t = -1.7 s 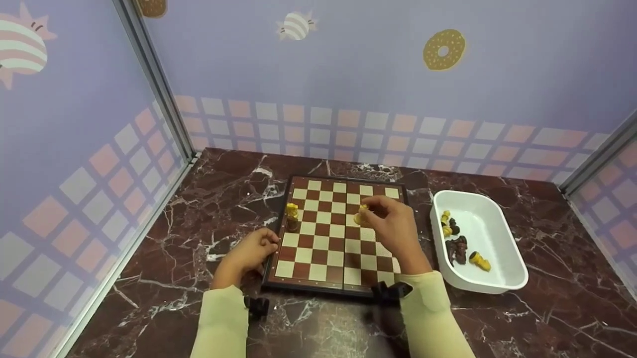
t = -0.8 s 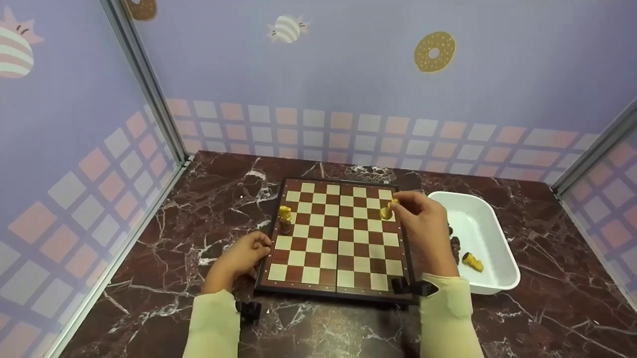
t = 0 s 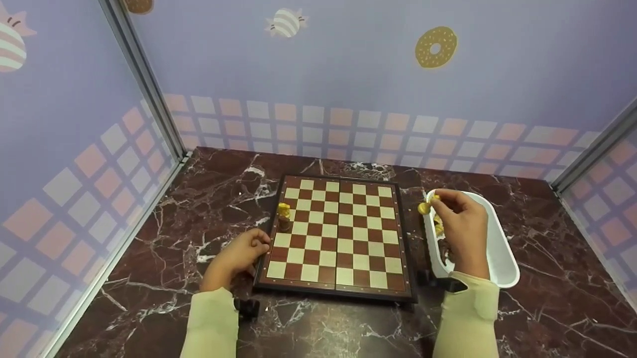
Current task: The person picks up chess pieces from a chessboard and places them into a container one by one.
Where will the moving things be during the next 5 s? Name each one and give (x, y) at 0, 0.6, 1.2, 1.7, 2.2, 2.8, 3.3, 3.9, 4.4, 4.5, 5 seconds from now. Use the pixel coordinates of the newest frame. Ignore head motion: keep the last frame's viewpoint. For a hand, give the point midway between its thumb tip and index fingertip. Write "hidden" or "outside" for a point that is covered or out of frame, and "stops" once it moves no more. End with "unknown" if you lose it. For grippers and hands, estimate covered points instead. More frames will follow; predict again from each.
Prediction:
small yellow chess piece: (426, 206) (444, 211) (449, 214) hidden hidden hidden hidden hidden hidden hidden hidden
right hand: (429, 192) (447, 196) (449, 201) (449, 199) (436, 196) (414, 193) (390, 195) (359, 201) (341, 202) (337, 202) (314, 204)

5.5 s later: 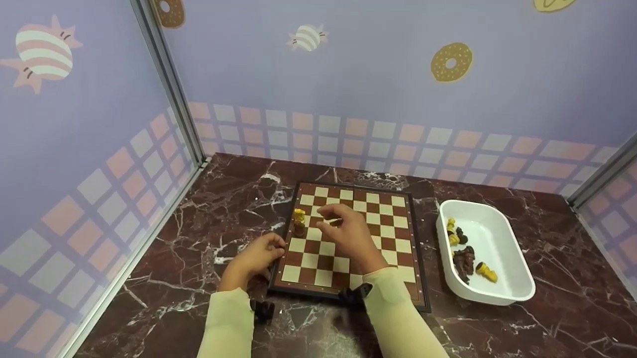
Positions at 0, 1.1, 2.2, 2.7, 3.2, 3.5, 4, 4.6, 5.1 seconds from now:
dark brown chess piece: (299, 229) hidden (303, 222) (313, 226) (326, 229) (332, 230) (344, 228) (365, 221) (383, 216)
right hand: (314, 213) (292, 219) (296, 215) (307, 217) (323, 220) (327, 223) (341, 218) (365, 211) (384, 206)

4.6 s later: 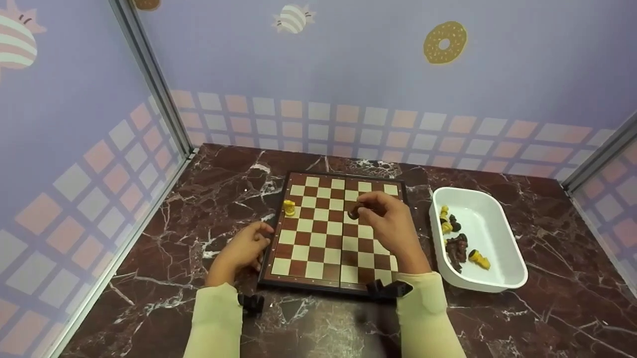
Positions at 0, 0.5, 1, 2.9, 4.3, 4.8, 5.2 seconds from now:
dark brown chess piece: (355, 212) (374, 207) (395, 203) (450, 210) hidden hidden hidden
right hand: (354, 201) (375, 196) (397, 192) (452, 197) (434, 193) (419, 190) (395, 190)

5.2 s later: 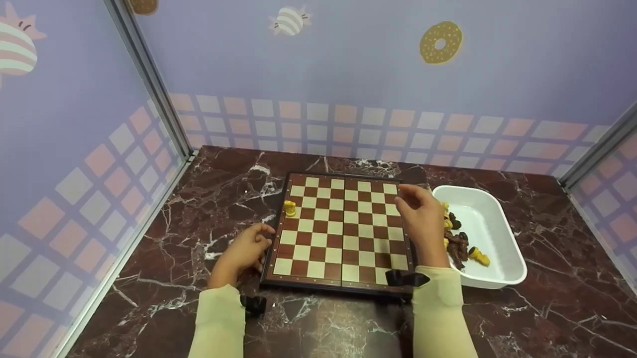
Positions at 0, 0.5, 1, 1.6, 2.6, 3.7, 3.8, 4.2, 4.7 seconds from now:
tall yellow chess piece: (290, 208) (290, 208) (290, 208) (289, 207) (289, 208) (327, 201) (331, 202) (341, 206) (358, 209)
right hand: (394, 189) (364, 192) (300, 194) (284, 199) (283, 202) (323, 192) (328, 193) (340, 198) (357, 203)

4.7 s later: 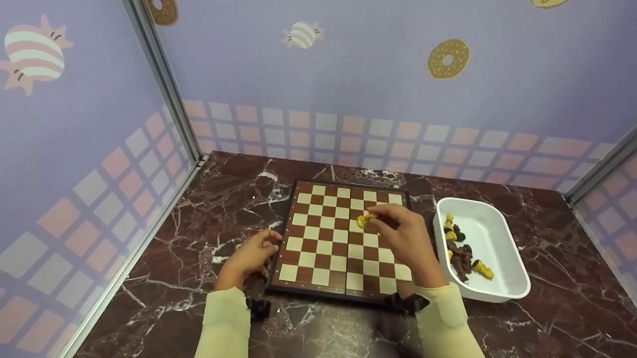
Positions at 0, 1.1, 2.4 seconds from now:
tall yellow chess piece: (365, 219) (416, 211) hidden
right hand: (364, 213) (417, 202) unknown

